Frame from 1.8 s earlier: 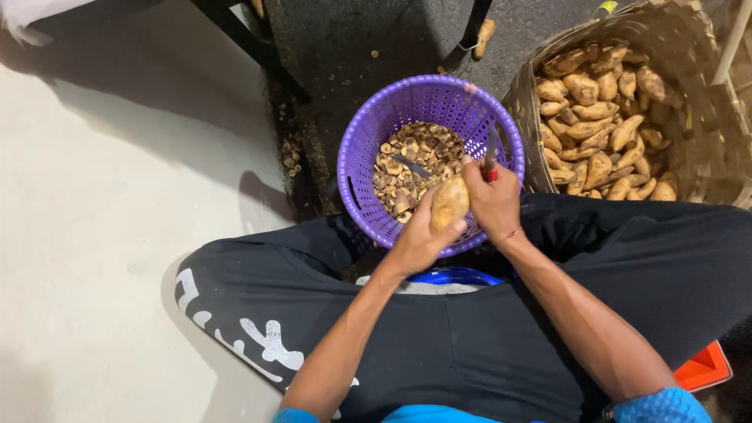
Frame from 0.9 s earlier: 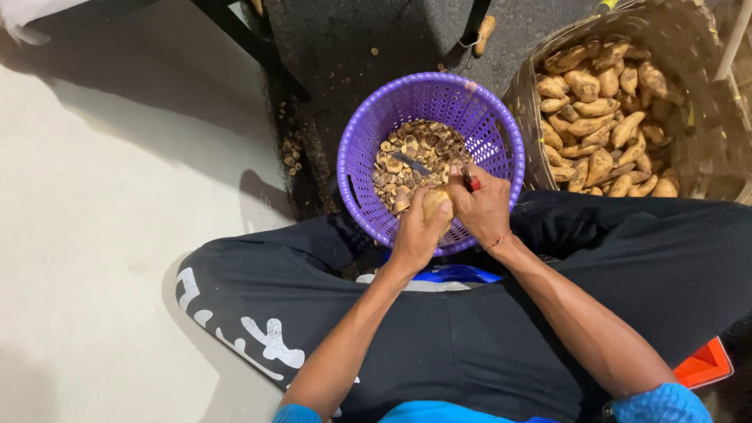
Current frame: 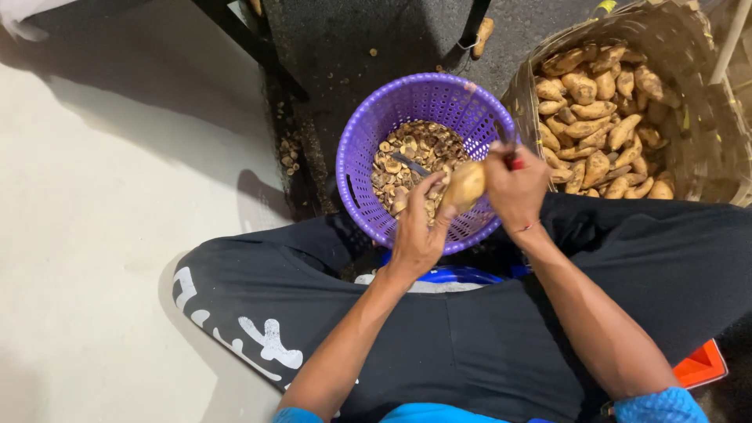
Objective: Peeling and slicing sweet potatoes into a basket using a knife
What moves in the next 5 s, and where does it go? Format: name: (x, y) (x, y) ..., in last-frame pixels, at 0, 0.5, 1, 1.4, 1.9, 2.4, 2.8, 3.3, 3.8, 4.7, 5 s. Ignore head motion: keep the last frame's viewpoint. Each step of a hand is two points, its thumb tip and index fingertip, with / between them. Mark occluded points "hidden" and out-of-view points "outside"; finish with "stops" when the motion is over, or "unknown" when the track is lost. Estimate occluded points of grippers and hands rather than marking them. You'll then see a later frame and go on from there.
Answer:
tan sweet potato: (463, 188) (459, 208) (453, 206) (453, 208) (440, 203) (452, 202) (447, 206) (447, 213) (450, 204) (438, 193) (440, 193)
red-handled utility knife: (515, 161) (496, 166) (490, 169) (489, 170) (475, 181) (496, 173) (490, 183) (483, 180) (479, 175) (461, 187) (465, 186)
left hand: (449, 204)/(439, 175) (473, 238)/(451, 182) (462, 217)/(458, 192) (473, 226)/(461, 192) (424, 193)/(438, 174) (472, 220)/(444, 182) (466, 226)/(462, 216) (430, 190)/(459, 216) (457, 215)/(451, 186) (445, 227)/(426, 203) (452, 230)/(436, 205)
right hand: (499, 147)/(495, 168) (478, 162)/(483, 181) (470, 163)/(478, 183) (472, 162)/(479, 182) (445, 182)/(459, 176) (482, 161)/(478, 177) (470, 166)/(467, 187) (466, 166)/(460, 184) (449, 172)/(447, 166) (427, 207)/(438, 150) (432, 196)/(442, 159)

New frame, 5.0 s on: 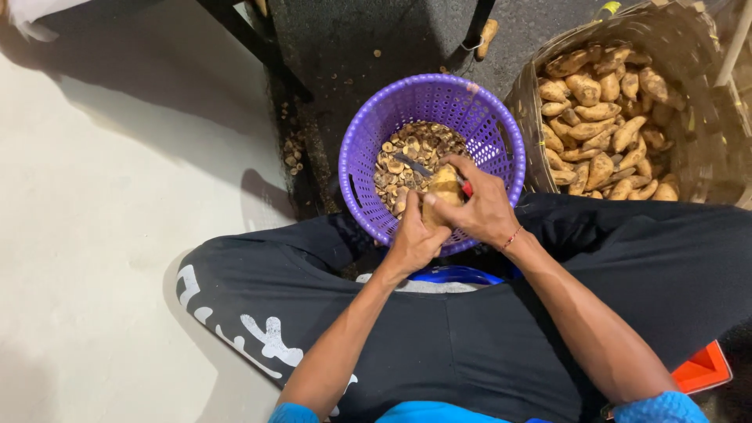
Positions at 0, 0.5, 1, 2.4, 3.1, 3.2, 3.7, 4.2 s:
tan sweet potato: (442, 194) (439, 192) (446, 199) (424, 196) (442, 199) (448, 199) (447, 214) (447, 221)
red-handled utility knife: (466, 187) (462, 188) (479, 184) (475, 186) (469, 187) (473, 182) (478, 179) (484, 179)
left hand: (453, 230)/(437, 205) (445, 222)/(423, 196) (450, 206)/(454, 181) (394, 176)/(390, 174) (428, 188)/(445, 195) (443, 202)/(451, 206) (456, 210)/(453, 209) (440, 199)/(459, 219)
right hand: (433, 197)/(443, 160) (432, 198)/(441, 160) (450, 179)/(454, 156) (440, 193)/(442, 181) (427, 204)/(452, 181) (439, 195)/(457, 183) (452, 173)/(456, 189) (458, 172)/(460, 192)

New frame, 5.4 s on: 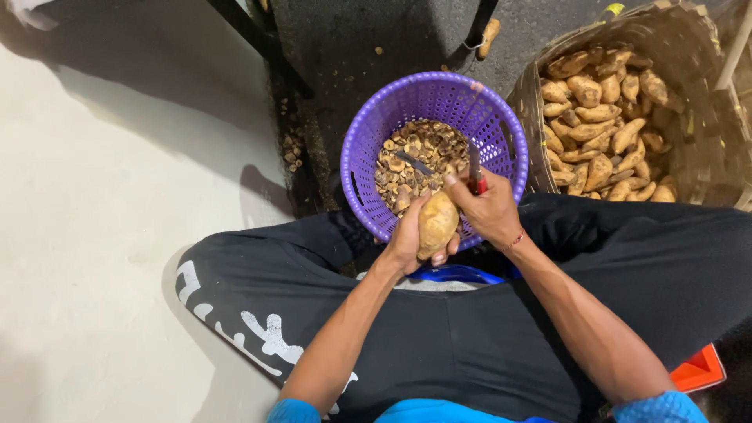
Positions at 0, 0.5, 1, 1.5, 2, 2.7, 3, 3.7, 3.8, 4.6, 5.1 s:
tan sweet potato: (437, 222) (436, 221) (437, 224) (425, 213) (429, 218) (439, 217) (442, 213) (444, 220) (443, 221) (445, 235) (441, 224)
red-handled utility knife: (478, 182) (477, 187) (482, 183) (464, 198) (478, 185) (525, 163) (530, 176) (477, 214) (476, 215) (508, 197) (476, 225)
left hand: (427, 190)/(459, 217) (426, 192)/(439, 205) (431, 195)/(454, 223) (421, 188)/(431, 196) (427, 195)/(456, 209) (455, 213)/(444, 194) (465, 230)/(456, 214) (469, 234)/(455, 219) (469, 235)/(455, 221) (467, 253)/(457, 234) (466, 241)/(451, 222)
right hand: (449, 181)/(456, 190) (442, 185)/(449, 183) (456, 177)/(462, 195) (426, 204)/(436, 176) (451, 179)/(459, 192) (504, 144)/(506, 162) (501, 159)/(511, 185) (470, 209)/(480, 213) (471, 209)/(480, 213) (497, 197)/(509, 203) (467, 213)/(476, 222)

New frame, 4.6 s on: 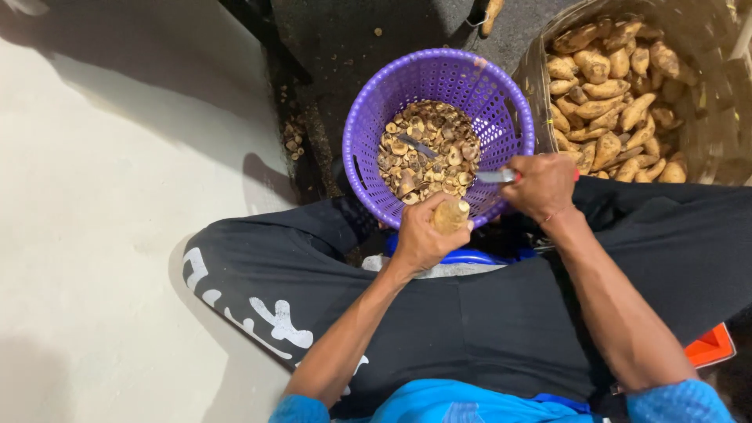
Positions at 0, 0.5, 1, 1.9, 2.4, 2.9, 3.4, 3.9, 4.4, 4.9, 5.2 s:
tan sweet potato: (450, 215) (446, 204) (447, 207) (447, 201) (452, 219) (455, 211) (450, 209) (447, 204) (447, 213) (439, 194) (438, 192)
red-handled utility knife: (513, 176) (481, 204) (482, 203) (478, 203) (495, 181) (520, 163) (500, 180) (479, 199) (479, 200) (494, 176) (493, 174)
left hand: (472, 232)/(462, 214) (471, 221)/(455, 202) (472, 221)/(457, 205) (471, 218)/(455, 198) (474, 232)/(458, 214) (459, 194)/(459, 190) (473, 215)/(462, 195) (469, 223)/(458, 208) (470, 229)/(454, 216) (459, 204)/(439, 182) (453, 190)/(437, 169)
right hand: (502, 176)/(514, 182) (472, 192)/(480, 202) (472, 191)/(483, 199) (471, 193)/(485, 202) (489, 180)/(500, 186) (507, 162)/(521, 176) (489, 176)/(499, 180) (473, 194)/(483, 197) (471, 194)/(487, 198) (491, 179)/(499, 183) (491, 179)/(498, 182)

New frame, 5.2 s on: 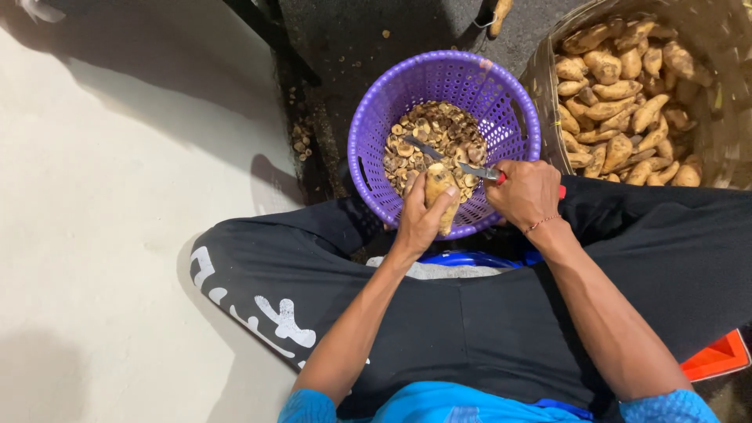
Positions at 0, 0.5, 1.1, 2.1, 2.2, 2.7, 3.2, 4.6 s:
tan sweet potato: (442, 195) (438, 173) (462, 193) (449, 206) (449, 206) (452, 218) (446, 205) (449, 211)
red-handled utility knife: (498, 176) (504, 166) (509, 181) (481, 194) (482, 194) (500, 183) (484, 198) (484, 197)
left hand: (457, 192)/(442, 171) (429, 170)/(418, 164) (480, 226)/(460, 172) (474, 217)/(462, 200) (475, 220)/(465, 203) (471, 239)/(463, 215) (464, 219)/(448, 195) (465, 221)/(451, 201)
right hand: (497, 182)/(503, 184) (496, 169)/(510, 172) (479, 179)/(478, 173) (485, 187)/(489, 189) (485, 187)/(490, 190) (496, 181)/(506, 185) (478, 193)/(488, 195) (484, 193)/(488, 196)

